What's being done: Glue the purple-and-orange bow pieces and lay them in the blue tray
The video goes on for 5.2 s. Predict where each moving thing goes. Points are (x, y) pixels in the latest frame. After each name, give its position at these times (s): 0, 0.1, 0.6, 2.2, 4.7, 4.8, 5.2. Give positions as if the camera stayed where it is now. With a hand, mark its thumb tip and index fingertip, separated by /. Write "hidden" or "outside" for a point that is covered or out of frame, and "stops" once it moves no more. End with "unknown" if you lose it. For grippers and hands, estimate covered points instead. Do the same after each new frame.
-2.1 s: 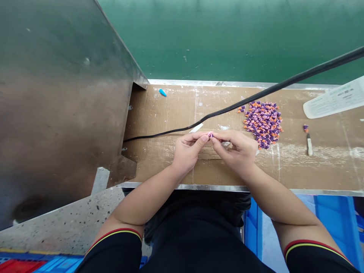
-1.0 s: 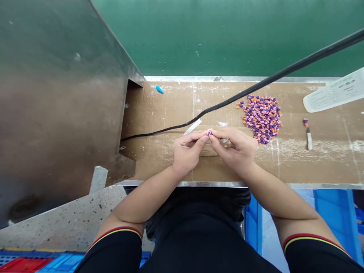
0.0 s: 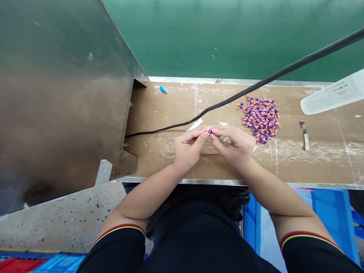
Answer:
purple-and-orange bow piece: (210, 131) (210, 131) (211, 132) (267, 172) hidden hidden hidden
small pink piece: (208, 130) (208, 131) (209, 131) (262, 168) hidden hidden hidden
right hand: (212, 133)/(209, 134) (212, 133)/(209, 135) (212, 134)/(209, 135) (262, 172)/(260, 170) (237, 106)/(232, 108) (237, 104)/(233, 107) (237, 119)/(229, 118)

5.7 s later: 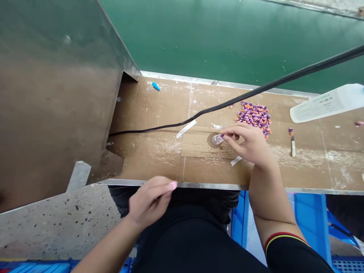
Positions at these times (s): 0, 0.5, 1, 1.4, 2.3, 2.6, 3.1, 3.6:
purple-and-orange bow piece: (222, 136) (219, 139) (220, 136) (207, 140) (209, 136) stops
small pink piece: (173, 185) (216, 141) (208, 138) (204, 135) (204, 134) (205, 135) (206, 136) (208, 135)
left hand: (173, 187)/(180, 186) (218, 144)/(218, 143) (213, 139)/(212, 136) (208, 135)/(208, 130) (205, 135)/(204, 135) (207, 136)/(206, 136) (207, 139)/(207, 138) (208, 142)/(212, 136)
right hand: (225, 136)/(219, 135) (220, 138)/(216, 140) (223, 136)/(219, 138) (211, 142)/(206, 143) (209, 139)/(209, 139) stops

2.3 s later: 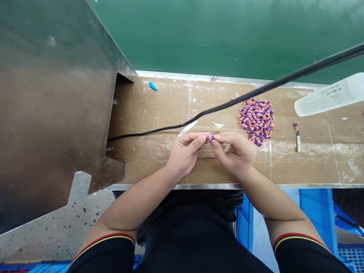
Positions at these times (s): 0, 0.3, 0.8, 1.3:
left hand: (208, 137)/(207, 137) (210, 138)/(208, 137) (210, 141)/(210, 140) (211, 143)/(216, 138)

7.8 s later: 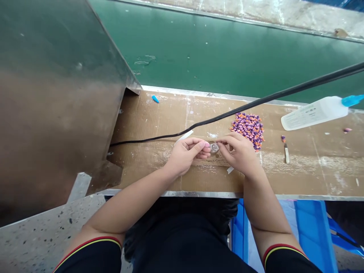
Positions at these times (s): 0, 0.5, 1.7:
purple-and-orange bow piece: (217, 143) (209, 142) (203, 145)
left hand: (210, 143)/(208, 147) (204, 140)/(204, 144) (203, 146)/(203, 145)
right hand: (218, 143)/(214, 143) (211, 144)/(206, 142) (205, 147)/(200, 144)

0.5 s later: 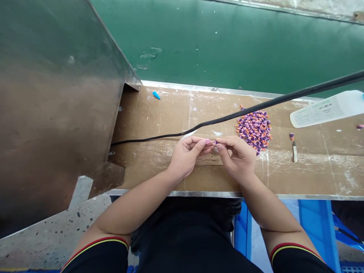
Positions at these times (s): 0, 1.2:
right hand: (217, 144)/(212, 142) (210, 148)/(206, 145)

